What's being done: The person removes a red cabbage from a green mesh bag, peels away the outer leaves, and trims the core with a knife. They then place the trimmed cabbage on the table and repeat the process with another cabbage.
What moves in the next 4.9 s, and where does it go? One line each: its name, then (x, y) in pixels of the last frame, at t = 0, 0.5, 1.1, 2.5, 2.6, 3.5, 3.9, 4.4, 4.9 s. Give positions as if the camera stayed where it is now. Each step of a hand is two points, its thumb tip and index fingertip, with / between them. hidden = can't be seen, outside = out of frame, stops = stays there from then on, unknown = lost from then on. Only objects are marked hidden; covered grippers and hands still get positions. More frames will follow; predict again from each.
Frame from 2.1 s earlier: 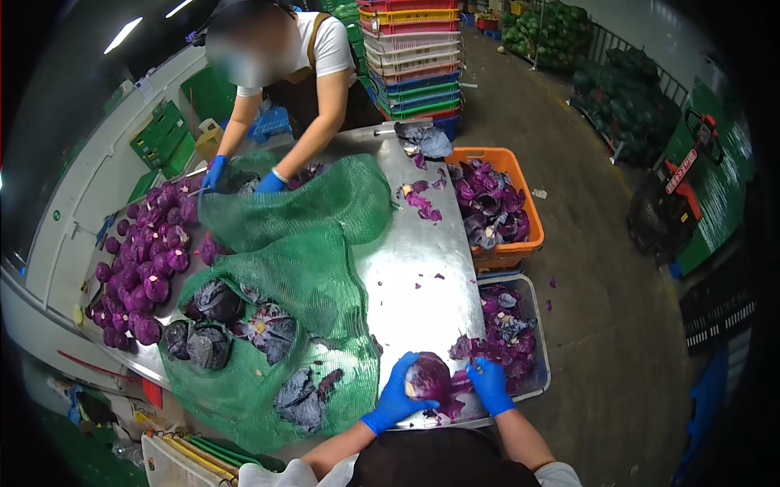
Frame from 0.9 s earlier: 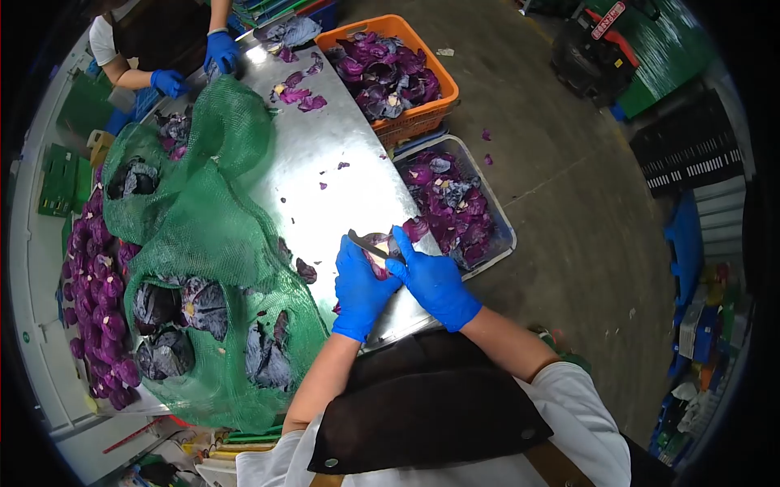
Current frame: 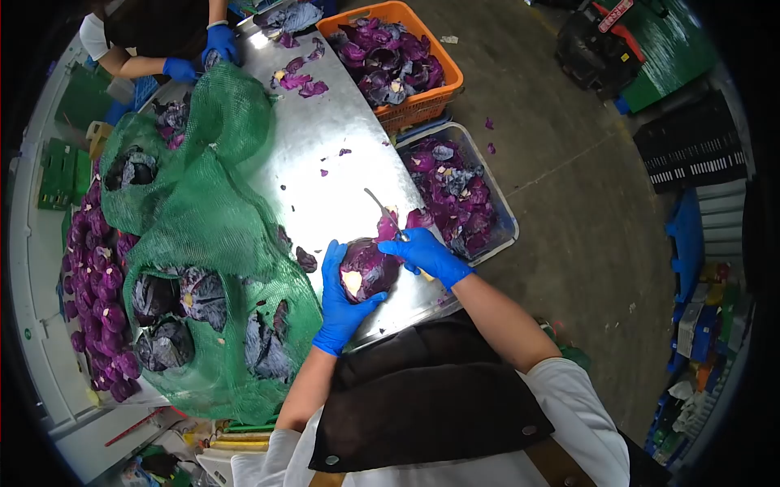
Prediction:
red cabbage: (368, 269) (364, 265) (361, 263) (373, 278) (373, 280) (348, 289) (362, 275) (354, 282) (346, 277)
curved knife: (385, 215) (387, 207) (430, 241) (360, 249) (357, 252) (404, 208) (392, 217) (407, 209) (365, 252)
left hand: (385, 296)/(339, 247) (381, 290)/(334, 246) (372, 288)/(332, 235) (393, 295)/(361, 247) (393, 296)/(357, 250) (362, 305)/(325, 271) (379, 305)/(338, 250) (360, 295)/(328, 264) (320, 277)/(332, 261)
right hand: (379, 247)/(391, 252) (395, 237)/(402, 215) (421, 256)/(424, 233) (377, 270)/(384, 254) (378, 275)/(384, 260) (412, 233)/(419, 232) (374, 263)/(380, 211) (416, 233)/(423, 234) (375, 288)/(379, 248)

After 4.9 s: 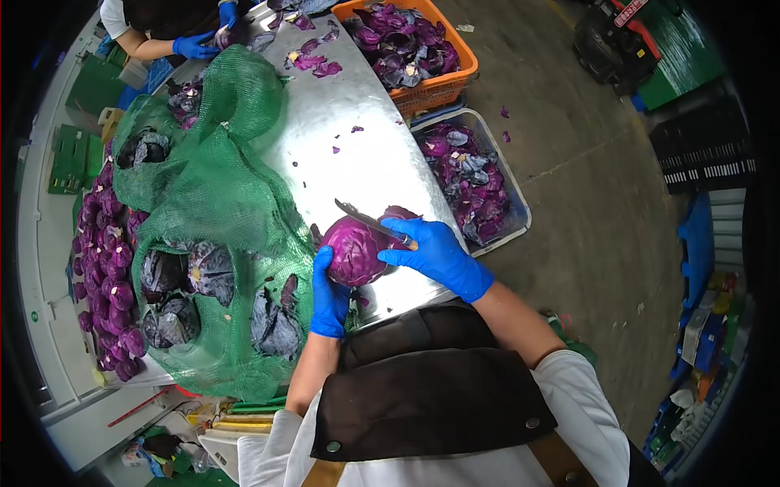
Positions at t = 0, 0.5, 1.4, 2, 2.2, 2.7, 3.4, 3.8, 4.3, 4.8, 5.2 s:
red cabbage: (355, 251) (359, 253) (348, 238) (353, 241) (350, 236) (349, 244) (360, 261) (360, 268) (362, 254) (225, 341) (125, 344)
curved knife: (374, 225) (362, 232) (340, 242) (381, 230) (381, 223) (418, 219) (365, 239) (417, 194) (414, 200) (430, 208) (384, 185)
left hand: (328, 249)/(342, 235) (334, 251)/(346, 238) (311, 242)/(345, 222) (312, 246)/(338, 224) (316, 246)/(331, 224) (317, 246)/(339, 225) (316, 260)/(343, 237) (313, 290)/(340, 233) (315, 263)/(343, 237) (196, 355)/(209, 310) (121, 369)/(119, 339)
right hand: (383, 261)/(389, 222) (387, 254)/(390, 227) (362, 264)/(363, 243) (380, 258)/(389, 220) (377, 261)/(390, 216) (414, 230)/(407, 216) (399, 249)/(396, 225) (419, 223)/(427, 208) (408, 243)/(398, 223) (409, 191)/(407, 195) (378, 206)/(379, 209)

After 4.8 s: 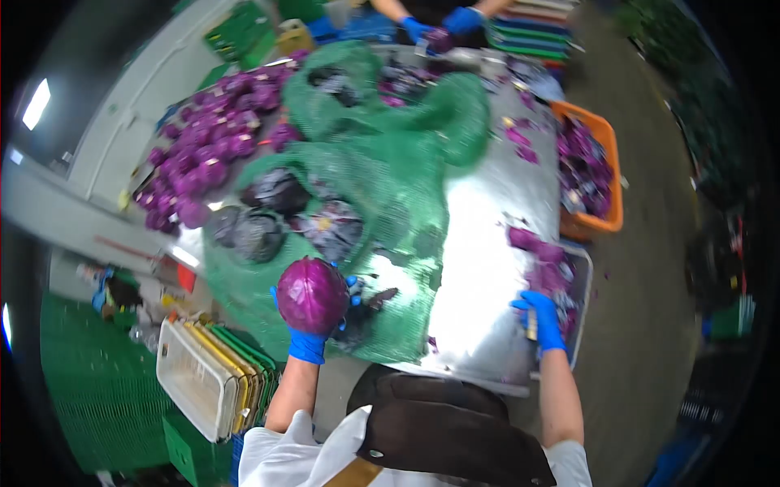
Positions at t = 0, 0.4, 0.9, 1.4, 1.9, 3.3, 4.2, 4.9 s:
red cabbage: (312, 296) (199, 213) (166, 160) hidden hidden hidden hidden hidden
red cabbage with grey outer leaves: (330, 229) (330, 229) (330, 229) (330, 229) (330, 229) (397, 265) (505, 307) (515, 305)
curved knife: (531, 317) (516, 277) (507, 275) (504, 275) (504, 274) (458, 274) (558, 338) (524, 321)
left hand: (272, 283)/(323, 263) (176, 226)/(196, 204) (146, 182)/(159, 169) (181, 167)/(196, 163) (283, 224)/(289, 208) (368, 279)/(379, 225) (512, 324)/(509, 274) (520, 322)/(520, 271)
right hand: (527, 294)/(522, 296) (501, 289)/(498, 291) (494, 289)/(491, 293) (488, 288)/(487, 292) (484, 291)/(483, 292) (418, 311)/(447, 278) (551, 336)/(561, 324) (520, 330)/(522, 329)

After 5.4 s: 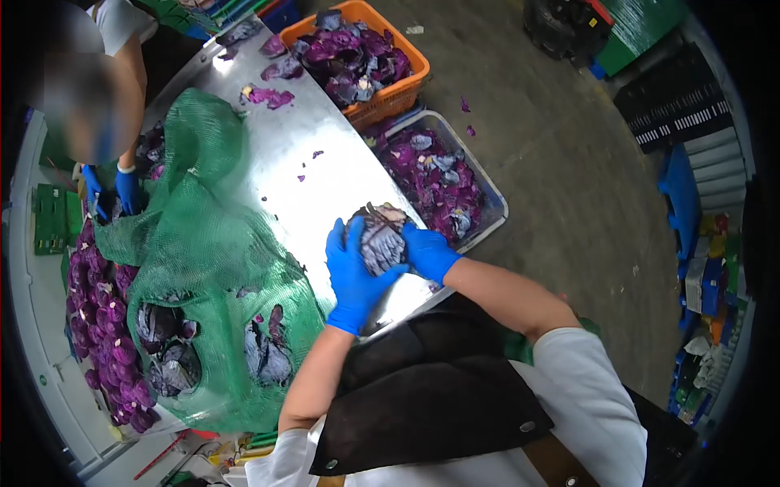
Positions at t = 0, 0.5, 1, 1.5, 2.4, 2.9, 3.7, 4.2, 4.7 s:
red cabbage with grey outer leaves: (381, 240) (338, 289) (353, 260) (343, 262) (349, 253) (344, 261) (358, 257) (366, 259) (357, 259)
curved knife: (393, 228) (391, 226) (355, 223) (354, 229) (406, 194) (429, 179) (375, 227) (376, 201) (343, 242)
left hand: (405, 268)/(359, 221) (357, 304)/(306, 271) (353, 288)/(303, 247) (367, 286)/(306, 269) (370, 279)/(309, 241) (359, 290)/(307, 242) (356, 285)/(306, 237) (380, 285)/(330, 234) (372, 278)/(326, 227)
right hand: (404, 248)/(410, 236) (393, 253)/(394, 218) (365, 269)/(369, 227) (366, 265)/(371, 218) (349, 206)/(363, 204) (420, 186)/(432, 183) (366, 244)/(370, 221) (364, 214)/(367, 212) (360, 258)/(361, 223)

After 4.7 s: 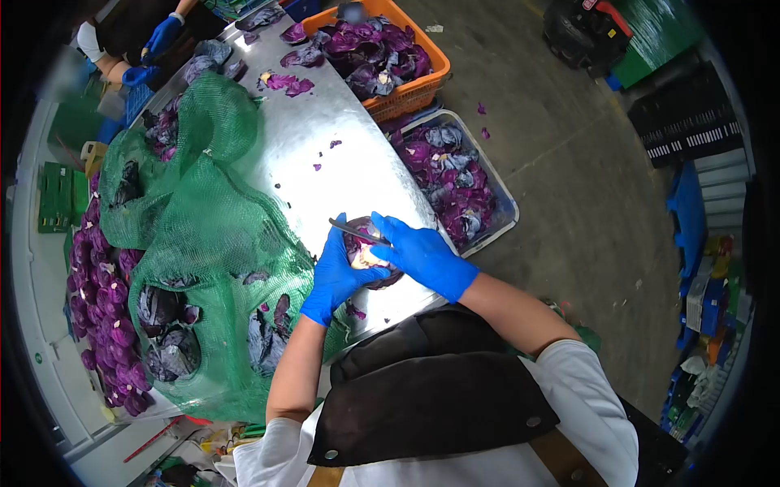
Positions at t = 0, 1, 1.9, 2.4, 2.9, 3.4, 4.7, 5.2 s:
red cabbage with grey outer leaves: (370, 252) (367, 245) (383, 237) (362, 247) (369, 244) (363, 241) (359, 242) (342, 242)
curved knife: (360, 234) (388, 218) (394, 174) (388, 205) (382, 235) (383, 213) (399, 208) (405, 196)
left hand: (386, 272)/(341, 218) (394, 270)/(327, 234) (391, 263)/(347, 209) (373, 281)/(330, 225) (377, 278)/(342, 216) (345, 254)/(316, 208) (379, 273)/(322, 227) (353, 277)/(315, 225)
right hand: (376, 251)/(378, 215) (392, 248)/(402, 221) (389, 186)/(399, 191) (369, 255)/(392, 214) (399, 254)/(405, 235) (369, 231)/(369, 207) (370, 223)/(406, 174) (415, 221)/(422, 206)

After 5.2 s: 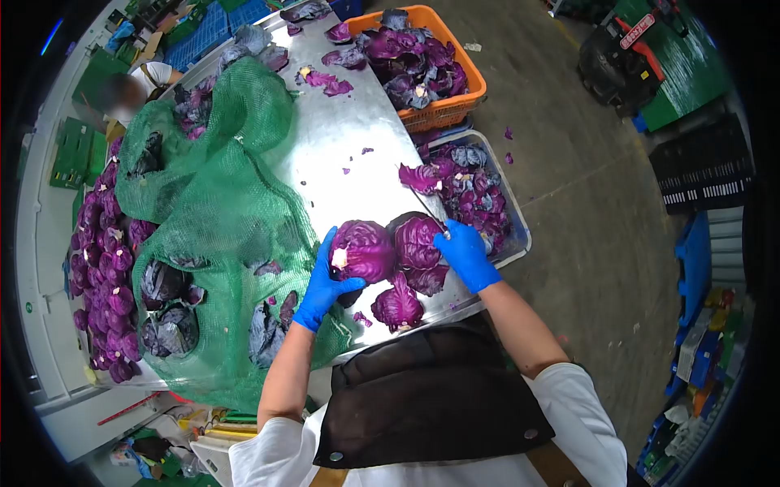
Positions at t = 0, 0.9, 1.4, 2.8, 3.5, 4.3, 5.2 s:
red cabbage with grey outer leaves: (363, 251) (391, 243) (400, 257) (379, 246) (378, 251) (380, 259) (384, 282)
curved knife: (429, 213) (394, 239) (419, 194) (377, 234) (373, 214) (369, 193) (409, 199)
left hand: (369, 287)/(338, 230) (412, 258)/(357, 221) (419, 286)/(369, 231) (406, 256)/(339, 231) (409, 269)/(344, 238) (404, 273)/(345, 240) (394, 304)/(349, 250)
right hand: (435, 239)/(443, 225) (409, 259)/(423, 213) (412, 202)/(428, 211) (393, 253)/(402, 206) (380, 254)/(381, 223) (387, 213)/(382, 202) (389, 212)/(398, 205)

